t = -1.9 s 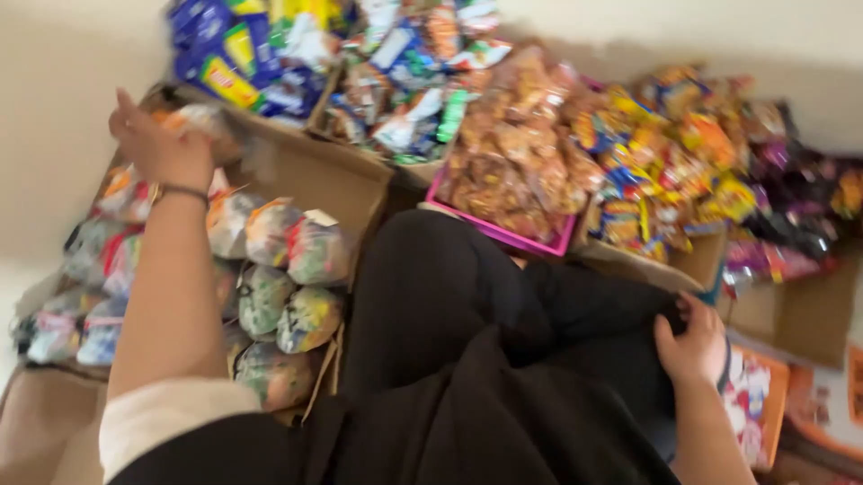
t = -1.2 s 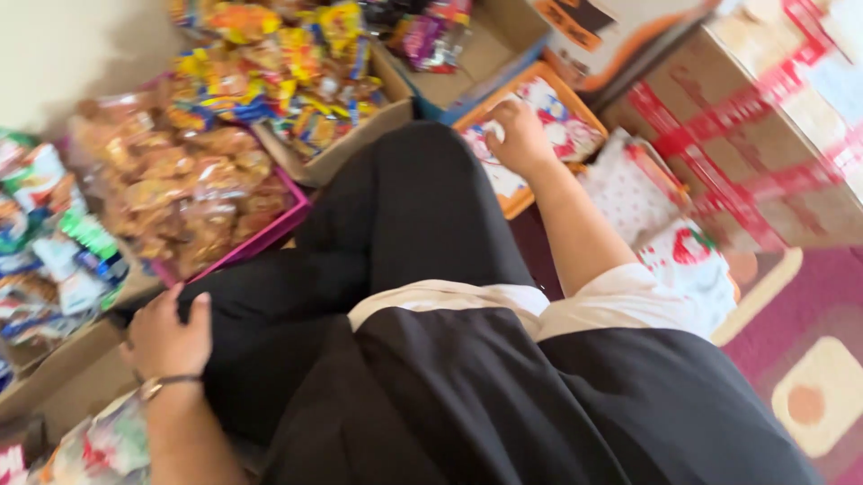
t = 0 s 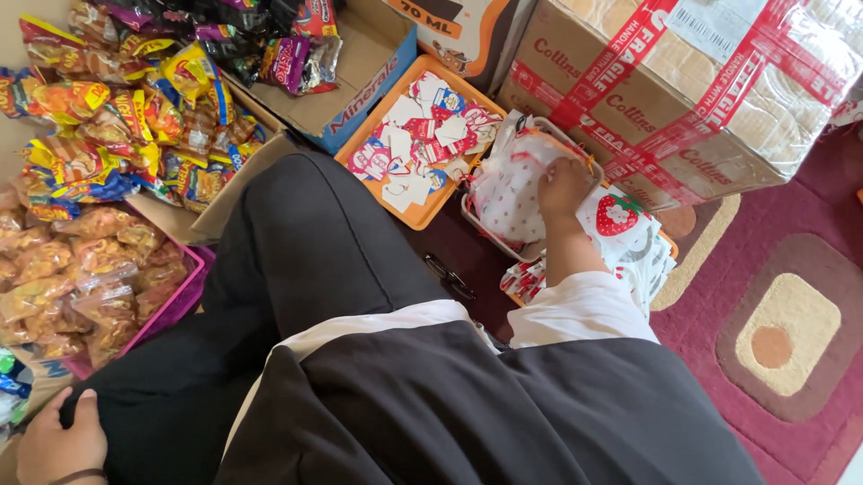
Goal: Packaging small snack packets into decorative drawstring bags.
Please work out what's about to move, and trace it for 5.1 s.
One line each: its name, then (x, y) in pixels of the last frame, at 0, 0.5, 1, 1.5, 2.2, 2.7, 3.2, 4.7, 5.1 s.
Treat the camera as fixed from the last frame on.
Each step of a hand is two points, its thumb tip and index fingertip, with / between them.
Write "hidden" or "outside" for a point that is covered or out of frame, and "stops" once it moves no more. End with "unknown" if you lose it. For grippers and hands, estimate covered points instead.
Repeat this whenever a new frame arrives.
translucent patterned bag with red drawstring: (515, 191) (512, 178) (307, 158) (83, 368) outside (130, 315) (94, 282) (13, 317) (6, 463)
purple and black snack packet: hidden hidden hidden hidden hidden (259, 65) (259, 65) (195, 101) (91, 366)
left hand: (83, 395)/(62, 399) (80, 394)/(61, 396) (133, 353)/(103, 333) (115, 319)/(142, 313) (188, 369)/(193, 320) (208, 324)/(185, 273) (115, 338)/(68, 281) (118, 328)/(68, 268) (125, 402)/(70, 330)
right hand: (547, 178)/(550, 172) (558, 132)/(565, 131) (457, 86)/(455, 88) (296, 225)/(235, 229) (226, 323)/(220, 287) (232, 354)/(222, 288) (270, 83)/(262, 81) (217, 137)/(226, 65) (126, 346)/(68, 357)

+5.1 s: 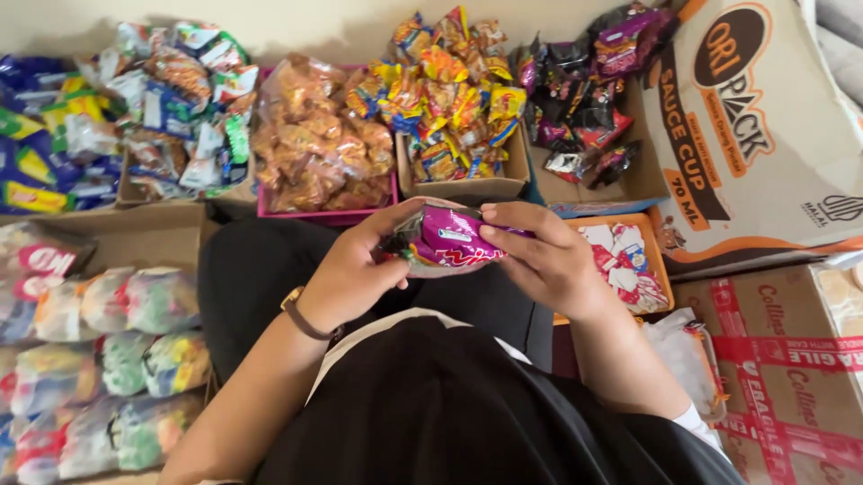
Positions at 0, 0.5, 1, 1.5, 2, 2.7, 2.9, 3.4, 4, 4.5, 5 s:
translucent patterned bag with red drawstring: (429, 259) (424, 261) (437, 266) (452, 260) (392, 238) (375, 204) (378, 203) (379, 207) (396, 272) (339, 282) (385, 281)
purple and black snack packet: (445, 238) (426, 262) (409, 255) (394, 248) (380, 242) (359, 203) (362, 203) (364, 210) hidden hidden (355, 309)
yellow and blue snack packet: hidden hidden hidden hidden (421, 162) (421, 162) (415, 169) (422, 137) (366, 211) (356, 323) (370, 291)
left hand: (403, 270)/(424, 204) (391, 285)/(425, 226) (442, 322)/(496, 274) (403, 293)/(435, 259) (339, 256)/(375, 201) (335, 221)/(361, 179) (334, 221)/(362, 178) (337, 229)/(365, 178) (365, 261)/(396, 211) (361, 318)/(400, 260) (362, 324)/(350, 264)
right hand: (490, 249)/(480, 231) (477, 271)/(449, 267) (442, 288)/(436, 288) (403, 301)/(415, 311) (485, 144)/(473, 138) (427, 181)/(437, 178) (420, 193)/(440, 176) (434, 179)/(435, 150) (406, 272)/(385, 227) (391, 341)/(367, 299) (416, 299)/(400, 271)

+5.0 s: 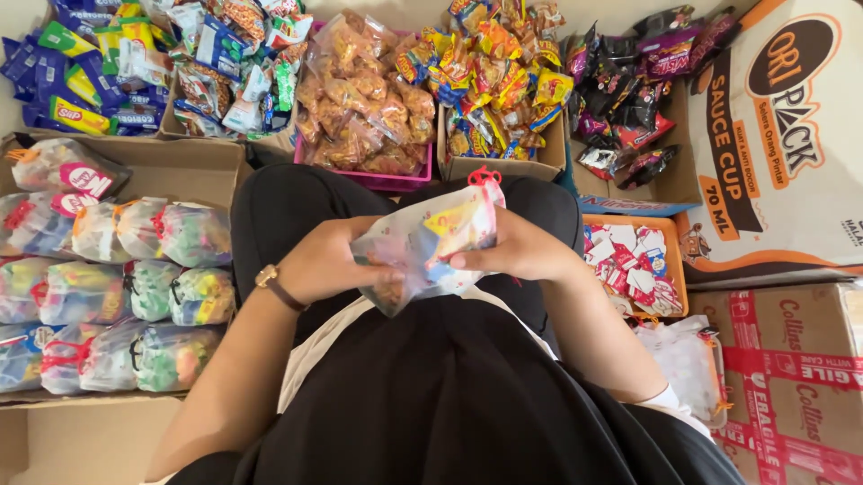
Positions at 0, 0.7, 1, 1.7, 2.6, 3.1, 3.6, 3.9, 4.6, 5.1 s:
translucent patterned bag with red drawstring: (429, 247) (423, 230) (434, 211) (431, 243) (411, 224) (411, 177) (404, 156) (398, 155) (417, 159) (398, 179)
purple and black snack packet: (394, 269) (386, 254) (395, 232) hidden (422, 212) (422, 164) (411, 143) (406, 142) (429, 145) (409, 163)
yellow and blue snack packet: (452, 236) (437, 219) (446, 202) hidden (379, 231) (360, 164) (343, 129) (336, 128) (366, 133) (363, 172)
white and orange peanut packet: hidden hidden hidden hidden hidden hidden (240, 124) (247, 124) (233, 102) (307, 185)
left hand: (401, 283)/(394, 225) (400, 268)/(377, 177) (389, 230)/(386, 216) (418, 267)/(419, 254) (374, 235)/(395, 222) (279, 147)/(283, 137) (250, 141)/(226, 140) (250, 138)/(243, 136) (232, 115)/(221, 113) (292, 193)/(274, 171)
right hand: (458, 268)/(444, 239) (451, 239)/(447, 217) (474, 210)/(471, 216) (420, 285)/(421, 286) (460, 240)/(435, 203) (453, 195)/(441, 141) (443, 178)/(432, 116) (439, 178)/(425, 115) (458, 184)/(449, 122) (441, 207)/(429, 139)

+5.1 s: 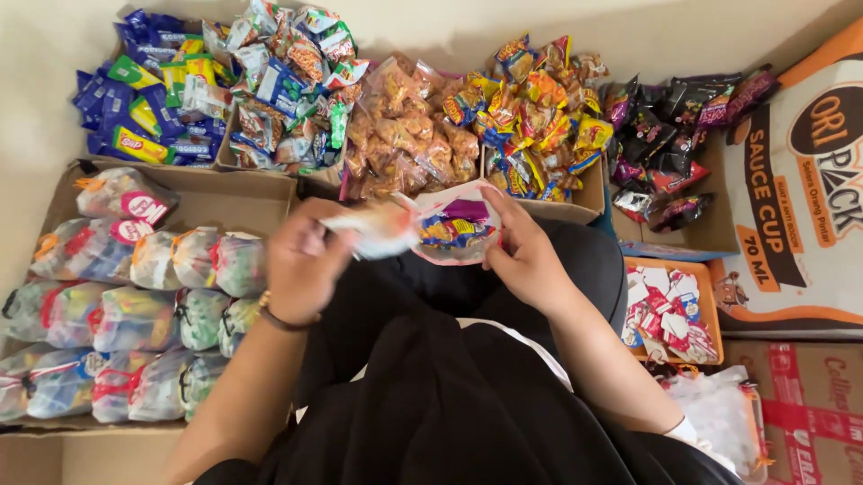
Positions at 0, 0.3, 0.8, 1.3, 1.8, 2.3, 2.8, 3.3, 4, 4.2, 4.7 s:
translucent patterned bag with red drawstring: (454, 225) (459, 252) (462, 260) (428, 237) (410, 208) (393, 197) (387, 196) (403, 205) (414, 212) (424, 210) (476, 209)
purple and black snack packet: (465, 210) (461, 213) (455, 218) (448, 223) (425, 190) (407, 180) (403, 179) (420, 189) (438, 196) hidden hidden
yellow and blue snack packet: (449, 232) (470, 262) (462, 265) (431, 249) (407, 216) (391, 205) (387, 205) (401, 216) (414, 225) hidden hidden
white and orange peanut packet: (374, 229) (442, 257) (447, 242) (419, 233) (396, 203) (379, 195) (377, 194) (390, 202) (401, 209) (417, 198) hidden
dark blue biscuit packet: hidden hidden hidden hidden hidden (175, 162) (179, 156) (184, 160) (292, 176) (382, 226) (427, 235)
left hand: (360, 236)/(346, 216) (456, 259)/(446, 255) (448, 269)/(448, 259) (395, 248)/(376, 196) (253, 172)/(212, 153) (226, 159)/(200, 154) (203, 162)/(194, 148) (224, 186)/(208, 167) (275, 171)/(264, 149) (374, 237)/(363, 213) (428, 250)/(415, 238)
right hand: (493, 252)/(486, 189) (492, 281)/(474, 216) (488, 288)/(467, 226) (472, 269)/(457, 206) (445, 229)/(435, 175) (424, 217)/(415, 168) (423, 218)/(413, 167) (439, 229)/(431, 173) (452, 245)/(448, 180) (448, 254)/(455, 182) (428, 293)/(424, 230)

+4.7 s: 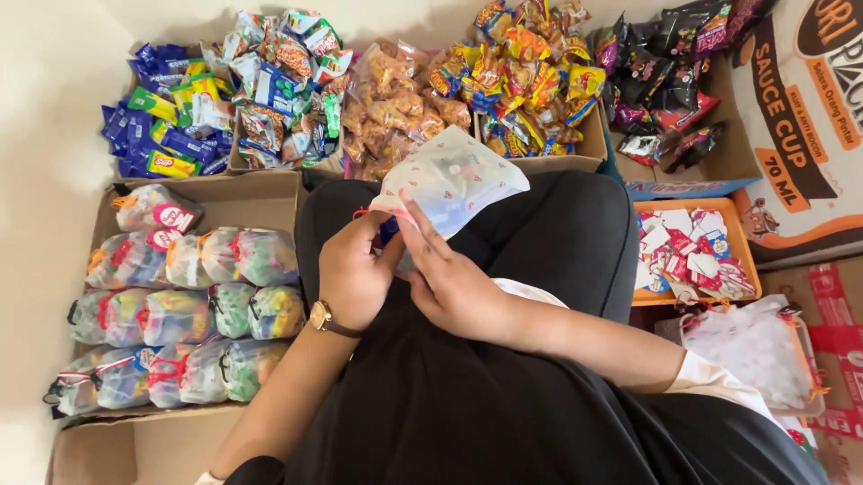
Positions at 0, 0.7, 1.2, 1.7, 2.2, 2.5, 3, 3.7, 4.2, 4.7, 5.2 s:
translucent patterned bag with red drawstring: (449, 185) (443, 204) (394, 237) (365, 279) (365, 278) (359, 279) (358, 280) (363, 277) (365, 287) (368, 285) (378, 283)
white and orange peanut packet: hidden hidden (373, 239) (352, 278) (352, 270) (352, 265) (351, 267) hidden hidden hidden hidden
dark blue biscuit packet: (411, 218) (438, 219) (408, 241) (374, 266) (383, 256) (388, 250) (385, 252) (383, 242) hidden hidden hidden
left hand: (412, 232)/(398, 223) (413, 249)/(415, 245) (391, 295)/(380, 245) (338, 294)/(335, 286) (312, 289)/(323, 278) (286, 285)/(301, 273) (292, 294)/(290, 289) (264, 296)/(269, 289) (278, 307)/(268, 301) (342, 278)/(337, 280) (349, 271)/(349, 258)
right hand: (416, 274)/(397, 212) (410, 283)/(389, 209) (428, 263)/(412, 183) (389, 316)/(356, 253) (403, 281)/(400, 269) (421, 244)/(388, 237) (421, 246)/(410, 245) (453, 241)/(451, 229) (400, 273)/(382, 259) (408, 260)/(395, 235) (430, 247)/(423, 242)

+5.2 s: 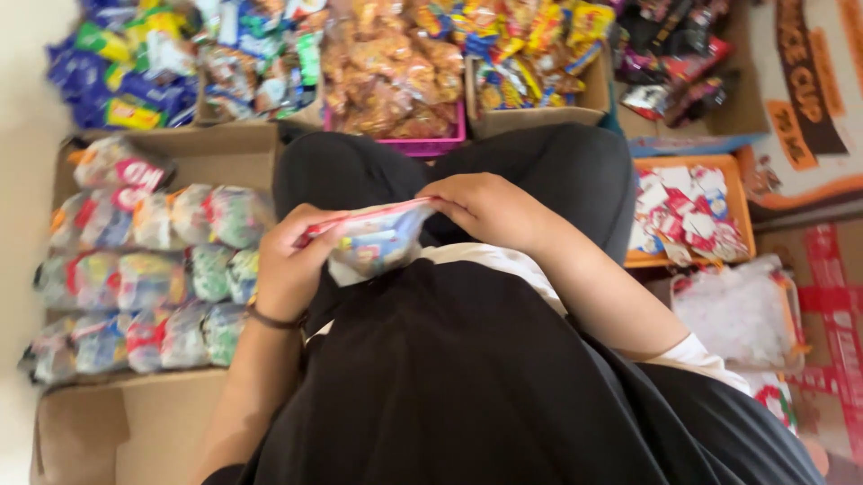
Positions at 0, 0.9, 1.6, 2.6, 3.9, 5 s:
translucent patterned bag with red drawstring: (376, 241) (536, 223) (554, 212) (520, 210) (506, 203) (492, 265)
dark blue biscuit packet: hidden (554, 218) (571, 205) (542, 196) hidden hidden
small paper gift tag: hidden (618, 234) (613, 228) (604, 187) (585, 172) hidden
left hand: (344, 229)/(344, 216) (498, 223)/(508, 215) (518, 213)/(526, 204) (491, 211)/(496, 198) (389, 224)/(385, 230) (461, 253)/(475, 261)
right hand: (431, 202)/(423, 197) (638, 231)/(625, 228) (628, 231)/(623, 224) (617, 199)/(602, 166) (689, 125)/(698, 114) (505, 220)/(510, 167)

